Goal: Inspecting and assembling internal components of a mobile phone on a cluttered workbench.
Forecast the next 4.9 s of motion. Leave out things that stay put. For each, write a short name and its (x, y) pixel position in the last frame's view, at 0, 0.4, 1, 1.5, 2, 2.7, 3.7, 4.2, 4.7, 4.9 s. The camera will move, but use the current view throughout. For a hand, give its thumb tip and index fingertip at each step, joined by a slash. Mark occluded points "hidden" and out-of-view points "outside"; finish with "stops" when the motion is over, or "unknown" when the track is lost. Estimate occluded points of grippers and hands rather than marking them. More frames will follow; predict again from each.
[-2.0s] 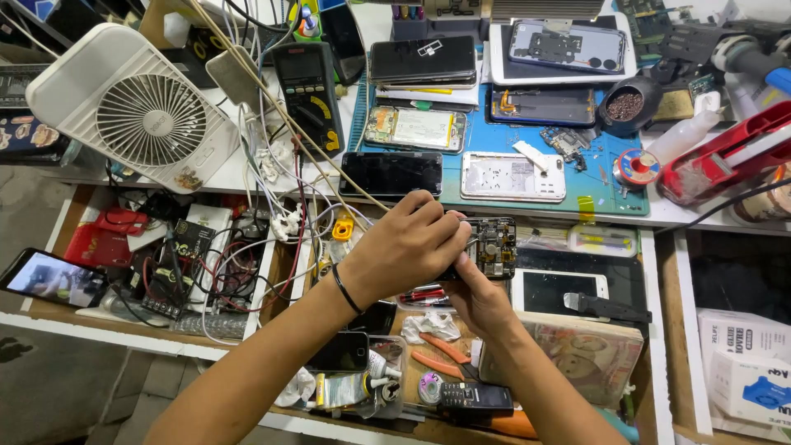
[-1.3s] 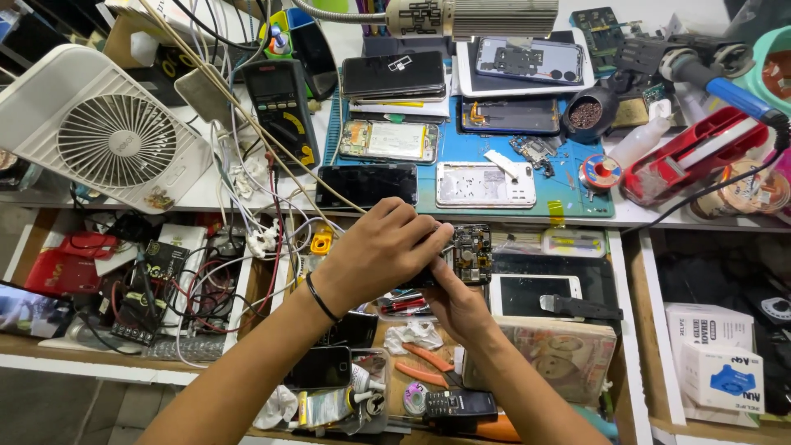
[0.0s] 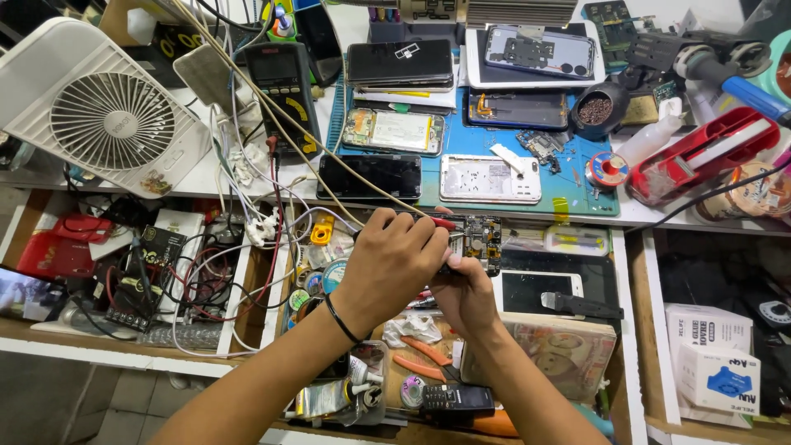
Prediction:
right hand: (454, 262)/(441, 264) (455, 266)/(439, 254) (454, 266)/(437, 253) (451, 258)/(435, 248) (450, 263)/(435, 257) stops

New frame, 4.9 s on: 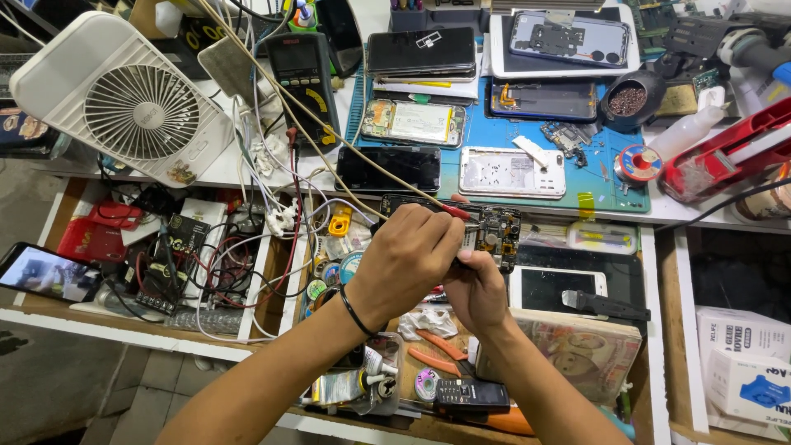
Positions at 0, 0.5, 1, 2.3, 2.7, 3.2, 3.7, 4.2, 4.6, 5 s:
opened smartphone with red-lettered battery: (465, 235) (464, 234) (464, 234) (456, 231) (456, 229) (458, 217) (294, 126) (233, 112) (392, 215) (395, 236)
red and black test probes with leads: (456, 213) (454, 212) (455, 212) (456, 211) (454, 210) (451, 191) (428, 188) (404, 185) (383, 182) (387, 212)
left hand: (452, 232)/(460, 224) (452, 234)/(456, 226) (452, 235)/(456, 222) (449, 267)/(490, 216) (451, 250)/(480, 213) (468, 235)/(478, 199) (315, 147)/(285, 108) (256, 140)/(217, 100) (408, 216)/(404, 202) (406, 243)/(407, 241)
right hand: (464, 262)/(446, 253) (465, 260)/(445, 255) (465, 262)/(446, 251) (463, 244)/(438, 255) (465, 252)/(442, 262) (456, 277)/(438, 273) (384, 268)/(416, 136) (411, 262)/(419, 153) (462, 253)/(417, 231) (444, 288)/(442, 308)

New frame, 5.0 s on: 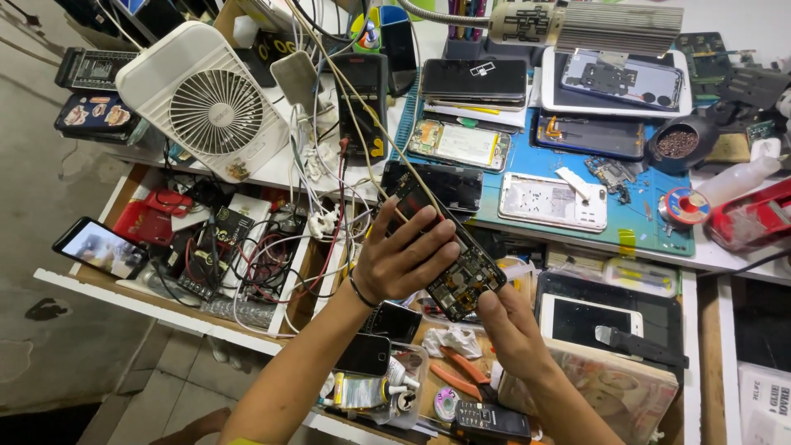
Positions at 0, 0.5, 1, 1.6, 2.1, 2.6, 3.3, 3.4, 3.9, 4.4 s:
opened smartphone with red-lettered battery: (442, 244) (439, 243) (440, 242) (458, 228) (463, 230) (466, 233) (463, 241) (463, 241) (463, 243) (464, 253)
red and black test probes with leads: (439, 220) (439, 223) (440, 221) (467, 214) (470, 213) (474, 217) (470, 224) (471, 224) (475, 226) (477, 238)
left hand: (452, 252)/(457, 248) (447, 259)/(453, 252) (451, 253)/(455, 249) (464, 269)/(478, 228) (464, 260)/(489, 232) (466, 266)/(491, 231) (457, 265)/(483, 238) (455, 264)/(482, 239) (457, 248)/(463, 241) (470, 240)/(471, 226)
right hand: (485, 299)/(479, 319) (478, 306)/(468, 314) (475, 306)/(457, 297) (491, 280)/(475, 242) (501, 281)/(485, 238) (503, 279)/(485, 238) (500, 247)/(490, 221) (489, 240)/(486, 219) (487, 238)/(489, 223) (487, 247)/(487, 229)

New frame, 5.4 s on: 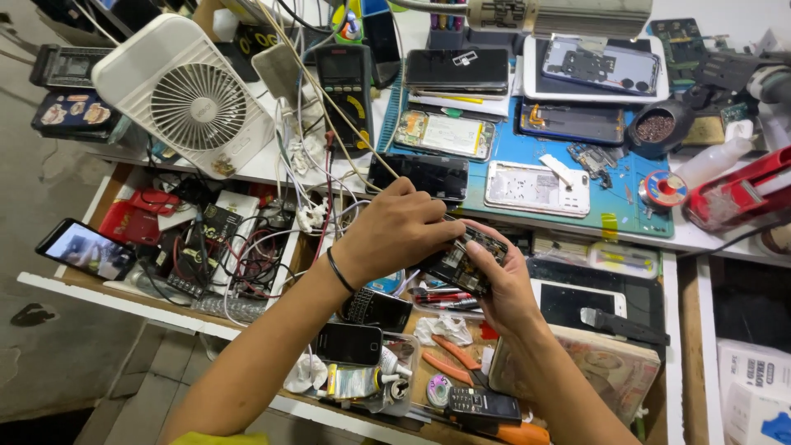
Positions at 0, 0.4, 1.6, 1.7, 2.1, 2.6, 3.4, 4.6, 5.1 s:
opened smartphone with red-lettered battery: (450, 251) (451, 254) (454, 254) (452, 252) (454, 252) (455, 251) (453, 254) (518, 219) (567, 234)
red and black test probes with leads: (447, 221) hidden hidden hidden hidden hidden hidden (417, 191) (360, 245)
left hand: (456, 239)/(458, 231) (460, 241)/(461, 235) (458, 237)/(460, 232) (458, 239)/(459, 232) (457, 242)/(459, 235) (467, 243)/(455, 235) (461, 239)/(459, 242) (426, 190)/(419, 172) (365, 248)/(361, 240)
right hand: (469, 248)/(464, 222) (476, 250)/(468, 225) (477, 246)/(469, 220) (474, 249)/(468, 222) (474, 252)/(468, 225) (476, 247)/(468, 224) (476, 247)/(469, 225) (549, 225)/(548, 203) (599, 245)/(602, 222)

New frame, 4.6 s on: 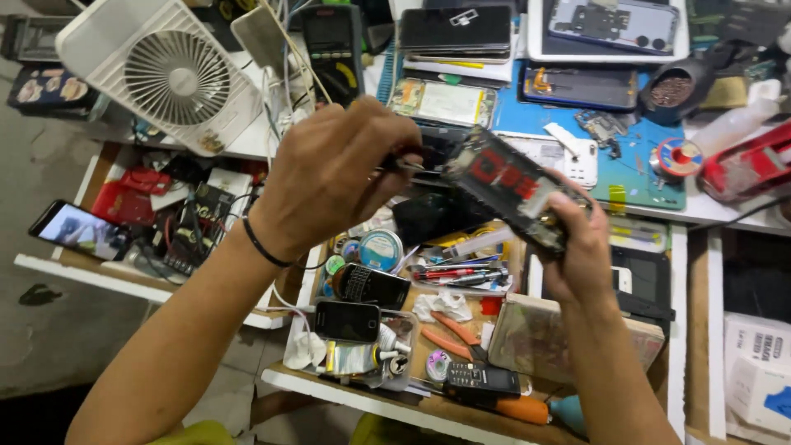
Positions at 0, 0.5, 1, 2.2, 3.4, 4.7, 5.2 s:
opened smartphone with red-lettered battery: (519, 192) (570, 207) (535, 244) (565, 226) (587, 238) (561, 254) (585, 246)
red and black test probes with leads: (398, 162) (350, 222) (380, 215) stops
left hand: (415, 161)/(407, 141) (359, 224)/(355, 216) (503, 280)/(570, 195) (524, 236)/(532, 218) (547, 299)/(500, 226) (553, 294)/(516, 234) (521, 277)/(514, 234)
right hand: (551, 197)/(551, 174) (605, 218)/(609, 193) (567, 247)/(559, 221) (591, 233)/(573, 219) (625, 261)/(634, 251) (547, 266)/(534, 245) (586, 250)/(539, 265)

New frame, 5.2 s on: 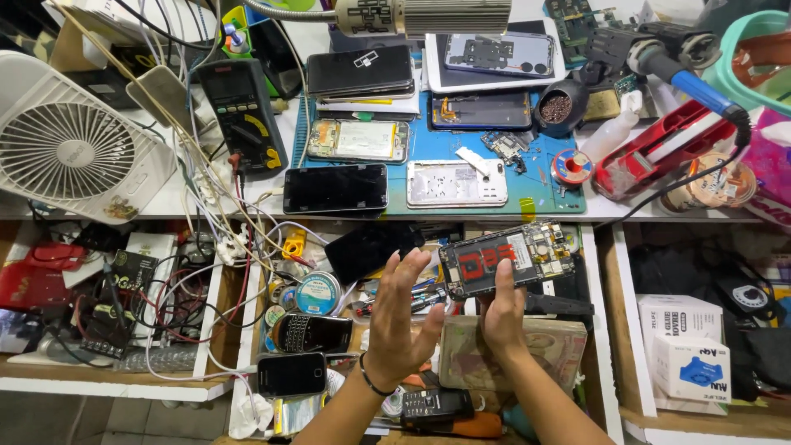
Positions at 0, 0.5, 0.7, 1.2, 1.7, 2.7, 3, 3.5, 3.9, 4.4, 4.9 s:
opened smartphone with red-lettered battery: (504, 260) (527, 255) (532, 256) (529, 255) (532, 249) (519, 252) (514, 252) (513, 253) (510, 250) (482, 216) (490, 220)
small white phone cover piece: (473, 159) (473, 159) (481, 162) (470, 194) (455, 239) (446, 258) (446, 261) (450, 262) (451, 265) (447, 256) (459, 268)
left hand: (440, 305)/(426, 265) (463, 156)/(481, 155) (467, 155)/(472, 156) (483, 136)/(495, 135) (447, 237)/(445, 225) (456, 258)/(448, 227) (454, 257)/(452, 227) (455, 252)/(450, 217) (456, 255)/(455, 237) (442, 245)/(438, 237) (460, 259)/(450, 250)
right hand: (505, 263)/(468, 283) (530, 267)/(511, 261) (537, 270)/(518, 265) (528, 278)/(516, 270) (517, 264)/(512, 248) (502, 265)/(501, 245) (497, 261)/(493, 243) (496, 261)/(492, 242) (507, 258)/(489, 244) (478, 265)/(488, 229) (477, 270)/(493, 232)

